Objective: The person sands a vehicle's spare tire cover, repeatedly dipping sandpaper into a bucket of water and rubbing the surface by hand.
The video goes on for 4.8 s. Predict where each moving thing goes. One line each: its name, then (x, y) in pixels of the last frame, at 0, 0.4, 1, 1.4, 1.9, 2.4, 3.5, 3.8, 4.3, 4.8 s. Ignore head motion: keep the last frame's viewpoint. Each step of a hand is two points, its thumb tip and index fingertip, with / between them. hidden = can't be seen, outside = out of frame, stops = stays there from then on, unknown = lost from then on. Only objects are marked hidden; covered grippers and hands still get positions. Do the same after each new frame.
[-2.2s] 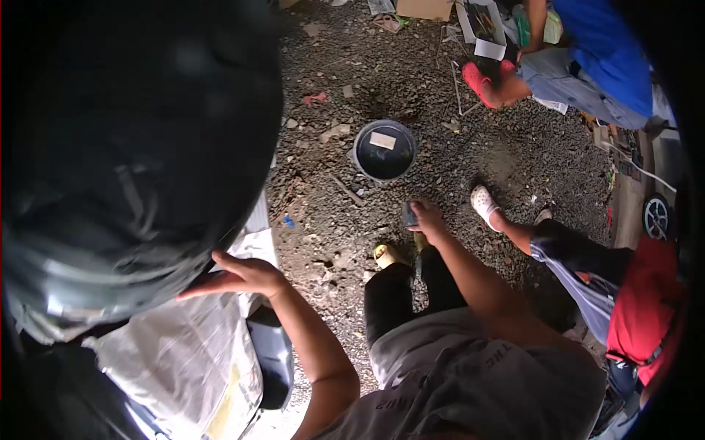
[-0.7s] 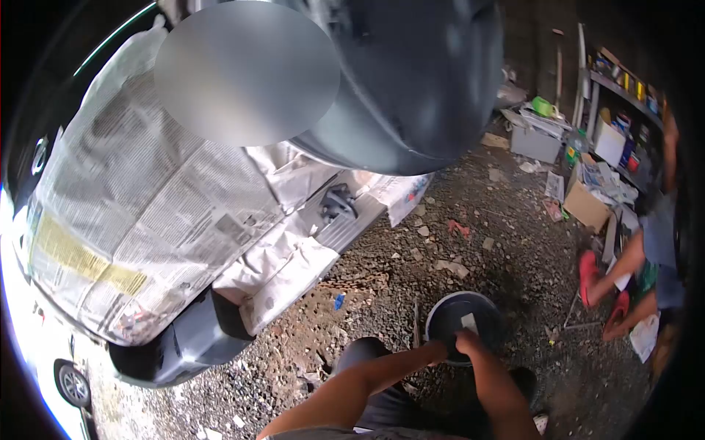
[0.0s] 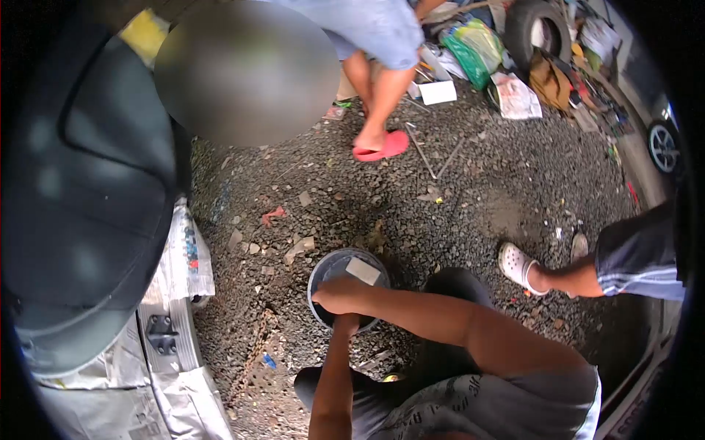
dark sandpaper piece: hidden hidden (326, 301) (328, 306) (333, 309) hidden (356, 301) (354, 303) stops
left hand: (361, 304)/(356, 302) (325, 306)/(334, 296) (310, 306)/(327, 305) (314, 309)/(326, 297) (334, 308)/(329, 307) (358, 313)/(343, 301) (349, 320)/(332, 312) (349, 321)/(332, 314) stops
right hand: (323, 300)/(323, 301) (330, 304)/(330, 300) (328, 290)/(326, 288) (323, 291)/(323, 288) (329, 294)/(327, 289) (320, 303)/(321, 302) (312, 300)/(309, 297) (310, 300)/(307, 298) (315, 307)/(309, 297) (315, 297)/(311, 294)

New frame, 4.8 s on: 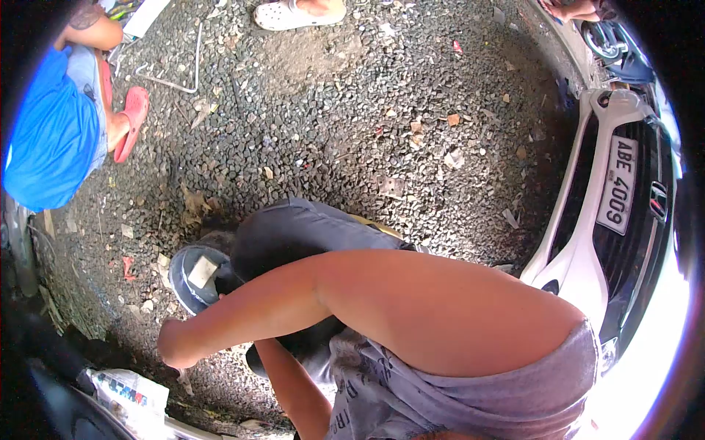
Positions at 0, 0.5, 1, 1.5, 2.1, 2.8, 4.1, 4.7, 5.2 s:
dark sandpaper piece: (227, 284) (227, 281) (227, 272) hidden hidden hidden hidden hidden (217, 340)
left hand: (246, 295)/(231, 302) (246, 292)/(232, 299) (246, 293)/(232, 299) (232, 295)/(235, 305) (232, 288)/(222, 293) (236, 290)/(237, 300) (235, 291)/(239, 302) (240, 288)/(241, 293) (218, 349)/(203, 336)
right hand: (189, 351)/(187, 347) (194, 345)/(192, 342) (197, 332)/(196, 331) (198, 326)/(196, 326) (203, 323)/(199, 319) (198, 332)/(197, 326) (197, 333)/(197, 329) (196, 331)/(194, 328) (184, 288)/(171, 277)

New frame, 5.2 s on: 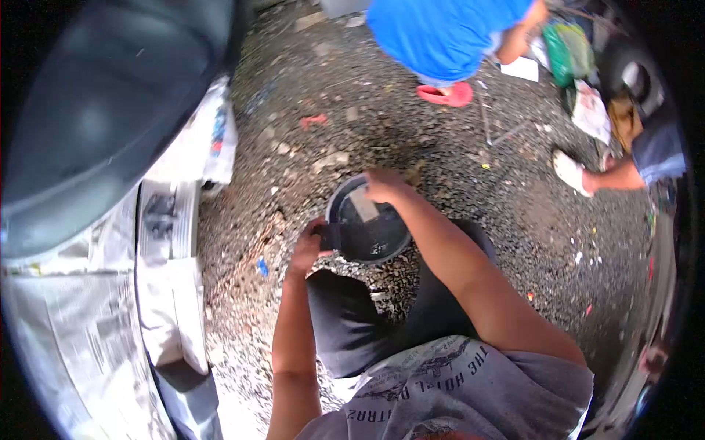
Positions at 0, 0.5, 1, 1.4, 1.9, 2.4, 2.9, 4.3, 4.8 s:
dark sandpaper piece: (327, 235) (300, 253) (267, 274) (27, 255) hidden hidden hidden (31, 259) (35, 256)
left hand: (319, 238)/(324, 219) (330, 354)/(334, 351) (247, 283)/(259, 266) unknown
right hand: (369, 192)/(370, 177) (375, 199)/(378, 166) (374, 198)/(385, 168) (373, 199)/(384, 169) (369, 200)/(385, 170) (368, 197)/(385, 165) (367, 195)/(383, 170) (365, 196)/(380, 170) (370, 204)/(390, 171)

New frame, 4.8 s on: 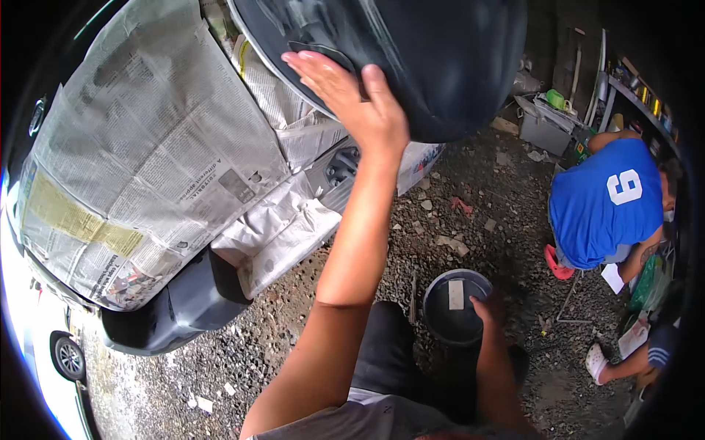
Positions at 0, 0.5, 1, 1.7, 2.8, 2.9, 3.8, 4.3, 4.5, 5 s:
dark sandpaper piece: (328, 66) (361, 97) (364, 55) (375, 61) outside (353, 5) (449, 219) (470, 297) (460, 308) (454, 321)
left hand: (373, 67)/(303, 50) (398, 89)/(328, 69) (406, 73)/(351, 21) (399, 86)/(389, 28) (387, 10)/outside (392, 27)/outside (459, 242)/(451, 221) (478, 322)/(487, 300) (501, 339)/(509, 326) (497, 307)/(497, 298)
right hand: (471, 298)/(498, 287) (470, 302)/(494, 290) (471, 292)/(495, 288) (475, 286)/(494, 286) (475, 284)/(489, 287) (475, 282)/(490, 285) (475, 273)/(480, 268) (466, 302)/(473, 295) (464, 311)/(474, 298) (455, 318)/(458, 312)

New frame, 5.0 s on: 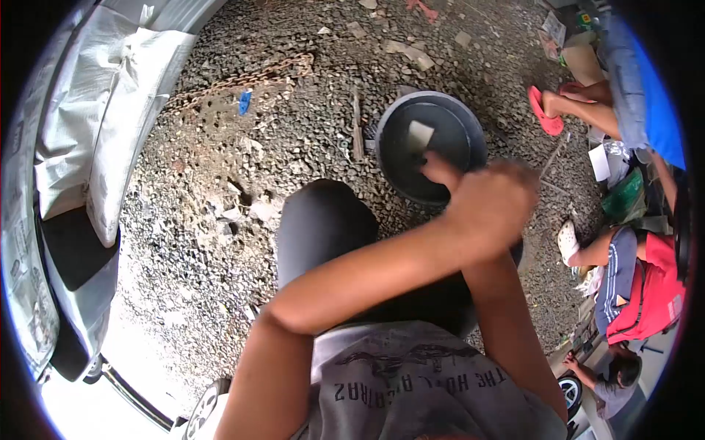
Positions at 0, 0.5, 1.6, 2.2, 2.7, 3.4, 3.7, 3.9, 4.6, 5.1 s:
dark sandpaper piece: (420, 162) (431, 136) hidden hidden hidden hidden hidden hidden hidden hidden
left hand: (523, 199)/(523, 180) (492, 181)/(492, 164) (397, 114)/(383, 92) (389, 114)/(380, 97) (386, 108)/(373, 95) (393, 112)/(382, 100) (397, 119)/(382, 107) (418, 133)/(405, 109) (310, 66)/(324, 43) (317, 37)/(326, 19)
right hand: (421, 159)/(425, 149) (428, 143)/(437, 134) (433, 146)/(430, 135) (435, 130)/(434, 131) (424, 125)/(423, 123) (447, 148)/(443, 145) (456, 135)/(451, 124) (460, 135)/(458, 124) (449, 147)/(450, 141) unknown

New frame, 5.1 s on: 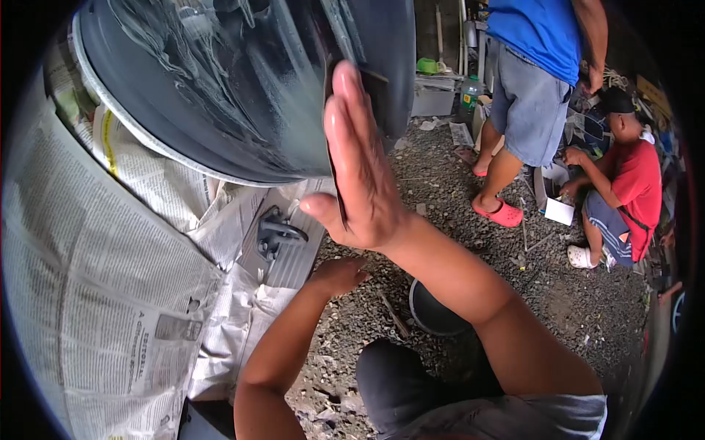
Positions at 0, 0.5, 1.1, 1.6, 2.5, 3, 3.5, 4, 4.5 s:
dark sandpaper piece: (339, 148) (355, 164) (265, 92) (275, 116) (284, 138) (322, 156) (351, 170) hidden hidden
right hand: (301, 205)/(327, 99) (340, 209)/(335, 129) (260, 168)/(228, 55) (169, 59)/(124, 24) (333, 171)/(282, 156) (329, 176)/(279, 159) (376, 188)/(334, 183) (349, 180)/(297, 164) (350, 191)/(306, 173)

